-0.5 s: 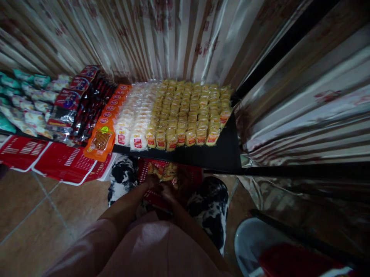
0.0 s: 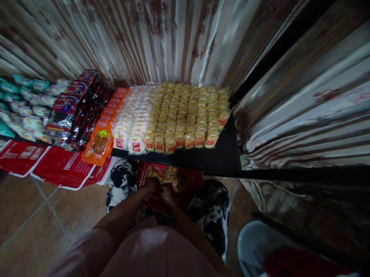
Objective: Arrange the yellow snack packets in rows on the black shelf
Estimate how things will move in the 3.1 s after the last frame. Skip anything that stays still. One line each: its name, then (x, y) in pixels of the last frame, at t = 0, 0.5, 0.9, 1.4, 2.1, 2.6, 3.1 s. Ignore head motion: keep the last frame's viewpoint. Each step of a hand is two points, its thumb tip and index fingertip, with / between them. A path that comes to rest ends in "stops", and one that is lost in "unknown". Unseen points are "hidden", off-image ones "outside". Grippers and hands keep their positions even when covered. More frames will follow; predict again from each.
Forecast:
yellow snack packet: hidden (164, 189) (179, 184) (205, 175) (236, 139) (226, 127) (224, 129)
right hand: (158, 192)/(155, 192) (169, 184)/(166, 186) (191, 178)/(183, 177) (204, 184)/(207, 173) (233, 143)/(237, 132) (226, 129)/(228, 121) (225, 129)/(226, 123)

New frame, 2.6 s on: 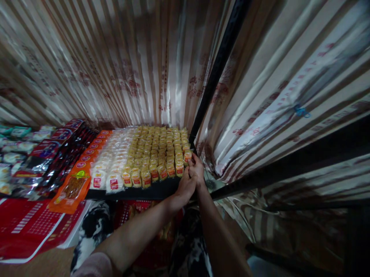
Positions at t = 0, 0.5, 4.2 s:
right hand: (188, 158)/(189, 152) (188, 159)/(189, 153) (163, 221)/(163, 211)

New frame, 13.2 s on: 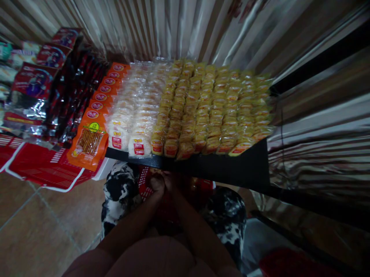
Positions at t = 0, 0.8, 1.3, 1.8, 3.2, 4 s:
yellow snack packet: hidden hidden (190, 207) (214, 219) (273, 180) (259, 146)

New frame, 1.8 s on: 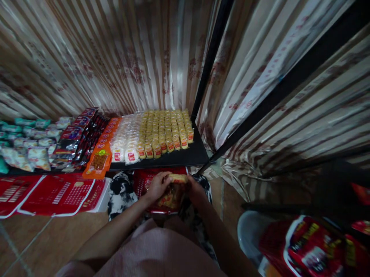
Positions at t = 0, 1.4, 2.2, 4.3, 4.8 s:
yellow snack packet: (178, 178) (198, 151) (192, 140) stops
left hand: (171, 178)/(172, 174) (189, 160)/(188, 157) (188, 153)/(188, 148) unknown
right hand: (186, 174)/(183, 176) (197, 154)/(198, 148) (195, 143)/(196, 135) (173, 188)/(170, 184) (174, 184)/(173, 183)

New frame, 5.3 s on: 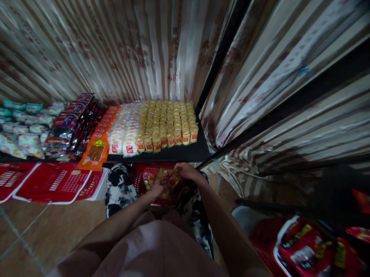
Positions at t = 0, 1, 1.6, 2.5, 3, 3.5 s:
yellow snack packet: (173, 178) (187, 140) (202, 105) hidden hidden hidden
right hand: (178, 170)/(174, 172) (190, 144)/(189, 135) (205, 114)/(209, 108) (201, 112)/(199, 110) (201, 111)/(197, 113) (200, 113)/(195, 115)

